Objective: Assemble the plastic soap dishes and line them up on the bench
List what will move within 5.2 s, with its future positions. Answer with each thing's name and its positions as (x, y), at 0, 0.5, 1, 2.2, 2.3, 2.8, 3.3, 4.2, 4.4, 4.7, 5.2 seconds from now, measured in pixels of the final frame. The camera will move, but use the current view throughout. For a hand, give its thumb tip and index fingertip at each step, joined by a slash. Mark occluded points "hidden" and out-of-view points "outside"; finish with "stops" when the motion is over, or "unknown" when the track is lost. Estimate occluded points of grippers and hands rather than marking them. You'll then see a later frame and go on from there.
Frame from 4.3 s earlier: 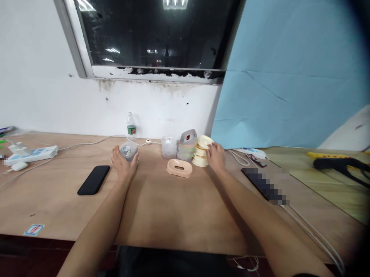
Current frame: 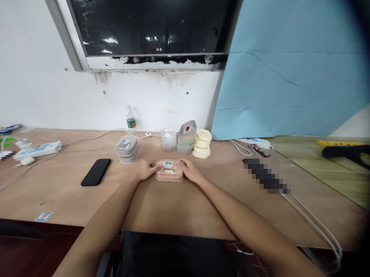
peach slotted soap dish shell: (169, 172) (165, 170) (165, 168) (155, 156) (154, 156) (147, 153) (142, 158) stops
clear soap dish lid: (169, 166) (165, 165) (165, 163) (155, 154) (153, 154) (148, 154) (142, 155) stops
cream soap dish tray: (203, 135) (203, 135) (203, 135) (207, 136) (212, 132) (169, 163) (170, 168) (178, 173) (178, 173) (178, 173) hidden
gray slotted soap dish shell: (188, 129) (188, 129) (188, 129) (188, 129) (188, 129) (188, 129) (188, 129) (177, 161) (178, 155) (177, 161) (181, 166)
left hand: (161, 165)/(154, 171) (157, 159)/(158, 158) (154, 159)/(158, 156) (156, 162)/(153, 153) (153, 161)/(151, 153) (150, 157)/(146, 151) (172, 177)/(171, 167) (170, 164)/(163, 149) (166, 162)/(162, 149) (172, 169)/(167, 153) (174, 173)/(172, 161)
right hand: (178, 162)/(176, 161) (177, 168)/(175, 162) (181, 164)/(182, 153) (208, 143)/(209, 140) (210, 142)/(212, 140) (175, 178)/(173, 174) (186, 149)/(185, 144) (186, 169)/(191, 164) (190, 158)/(190, 160) (187, 163)/(190, 172) (191, 165)/(197, 173)

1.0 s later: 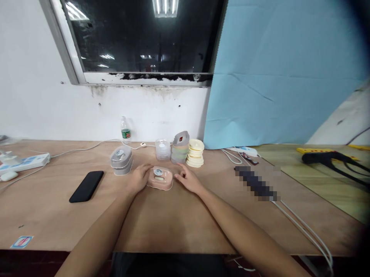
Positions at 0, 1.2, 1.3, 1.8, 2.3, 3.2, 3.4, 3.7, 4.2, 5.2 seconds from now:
peach slotted soap dish shell: (160, 178) (150, 167) (149, 166) (142, 164) (136, 170) stops
clear soap dish lid: (160, 174) (149, 165) (148, 164) (142, 165) (136, 166) stops
cream soap dish tray: (196, 145) (199, 146) (203, 142) (164, 173) (165, 179) (173, 184) (173, 184) (173, 184) hidden hidden
gray slotted soap dish shell: (181, 139) (181, 139) (181, 139) (181, 139) (181, 139) (172, 171) (173, 166) (172, 171) (176, 176) (174, 179)
left hand: (149, 170)/(153, 166) (150, 172)/(148, 164) (148, 172)/(145, 164) (145, 168)/(140, 162) (167, 188)/(166, 178) (164, 175)/(158, 159) (161, 173)/(157, 159) (167, 180)/(162, 164) (169, 183)/(167, 171) (170, 187)/(167, 179)
right hand: (176, 174)/(177, 163) (200, 153)/(202, 149) (202, 152)/(204, 149) (170, 189)/(168, 185) (180, 159)/(179, 154) (180, 179)/(185, 174) (184, 168)/(184, 170) (182, 173)/(185, 182) (185, 175)/(192, 183) (164, 151)/(160, 148)

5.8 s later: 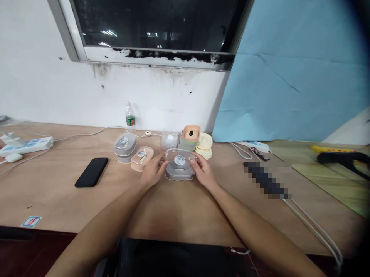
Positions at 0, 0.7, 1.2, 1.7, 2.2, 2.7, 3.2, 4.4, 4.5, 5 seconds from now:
gray slotted soap dish shell: (180, 172) (181, 170) (180, 171) (179, 171) (179, 173) (150, 148) (145, 149) (140, 151) stops
clear soap dish lid: (180, 161) (181, 166) (180, 166) (179, 166) (179, 167) (150, 143) (145, 146) (140, 147) stops
cream soap dish tray: (205, 139) (205, 139) (205, 139) (205, 139) (205, 139) (205, 139) (205, 140) (182, 170) (183, 173) (183, 174)
clear soap dish lid: hidden hidden (177, 146) (169, 139) stops
left hand: (167, 162)/(166, 152) (175, 174)/(170, 160) (176, 175)/(172, 159) (175, 177)/(174, 160) (178, 186)/(176, 162) (154, 158)/(146, 142) (150, 156)/(142, 143) (171, 176)/(173, 164) (175, 180)/(177, 168) (179, 187)/(180, 174)
right hand: (192, 162)/(191, 154) (192, 161)/(188, 163) (182, 151)/(182, 148) (170, 145)/(167, 140) (183, 167)/(181, 157) (190, 161)/(191, 153) (210, 148)/(215, 141) (177, 180)/(178, 175) (172, 183)/(172, 181) (192, 141)/(191, 137)

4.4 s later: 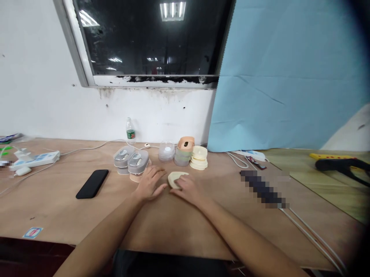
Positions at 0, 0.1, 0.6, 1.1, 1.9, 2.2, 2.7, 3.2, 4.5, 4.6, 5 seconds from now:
cream soap dish tray: (177, 179) (178, 182) (178, 184) (175, 185) (178, 192) hidden hidden hidden hidden hidden hidden
peach slotted soap dish shell: (186, 144) (186, 144) (186, 143) (181, 155) (176, 180) (177, 181) (176, 180) (173, 184) stops
clear soap dish lid: (166, 149) (166, 149) (166, 149) (166, 149) (166, 149) (166, 149) (166, 149) (166, 149) (175, 170) (174, 175) (173, 180)
left hand: (166, 185)/(168, 174) (169, 189)/(171, 177) (174, 197)/(176, 183) (168, 180)/(162, 161) (167, 181)/(165, 173) (169, 182)/(166, 173) (168, 181)/(166, 173) (166, 179)/(164, 176) (168, 180)/(163, 163) (166, 177)/(163, 164) (163, 177)/(162, 173)
right hand: (172, 189)/(174, 185) (167, 193)/(168, 191) (187, 152)/(185, 148) (187, 165)/(192, 161) (186, 175)/(184, 176) (187, 174)/(186, 180) (186, 175)/(188, 182) (182, 175)/(184, 182) (186, 169)/(187, 176) (185, 170)/(184, 174) (181, 177)/(181, 184)

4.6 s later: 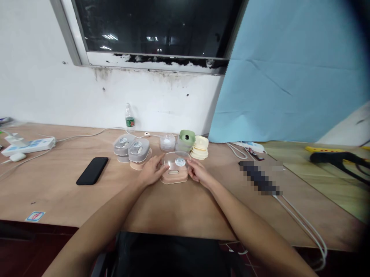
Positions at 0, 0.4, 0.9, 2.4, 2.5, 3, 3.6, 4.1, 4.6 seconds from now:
peach slotted soap dish shell: (174, 172) (174, 172) (173, 172) (161, 158) (161, 158) (157, 160) stops
clear soap dish lid: (176, 163) (175, 168) (174, 168) (161, 155) stops
cream soap dish tray: (201, 142) (201, 142) (201, 142) (208, 138) (213, 138) (189, 171) (184, 171) (183, 174) hidden
green slotted soap dish shell: (187, 137) (187, 137) (187, 137) (187, 137) (187, 137) (187, 137) (191, 136) (185, 158) (181, 169)
left hand: (168, 165)/(165, 152) (164, 165)/(163, 162) (170, 182)/(169, 162) (166, 168)/(164, 159) (166, 167)/(163, 158) (189, 188)/(189, 171) (180, 182)/(184, 177) (174, 165)/(170, 153) (180, 174)/(173, 166)
right hand: (188, 159)/(185, 162) (183, 166)/(182, 172) (183, 165)/(180, 164) (205, 148)/(204, 146) (204, 151)/(204, 149) (191, 165)/(189, 161) (192, 150)/(195, 147) (199, 160)/(199, 166) (193, 167)/(197, 176)

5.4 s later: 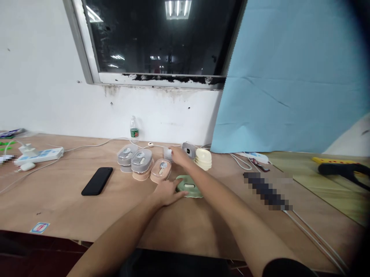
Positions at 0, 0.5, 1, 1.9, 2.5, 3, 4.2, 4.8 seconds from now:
green slotted soap dish shell: (189, 186) (189, 185) (194, 186) (186, 185) (179, 170) (163, 166) stops
clear soap dish lid: (169, 152) (185, 167) (193, 181) (186, 180) (179, 165) (163, 162) stops
cream soap dish tray: (203, 155) (203, 155) (203, 155) (203, 155) (203, 155) (203, 155) (193, 189) (194, 193)
gray slotted soap dish shell: (188, 150) (188, 150) (188, 150) (188, 150) (188, 150) (188, 150) (188, 151) (193, 178)
left hand: (187, 192)/(182, 180) (181, 180)/(173, 165) (188, 194)/(183, 175) (189, 201)/(184, 179) (178, 184)/(179, 165) (171, 172)/(170, 162) (187, 201)/(185, 192) (184, 183)/(178, 166)

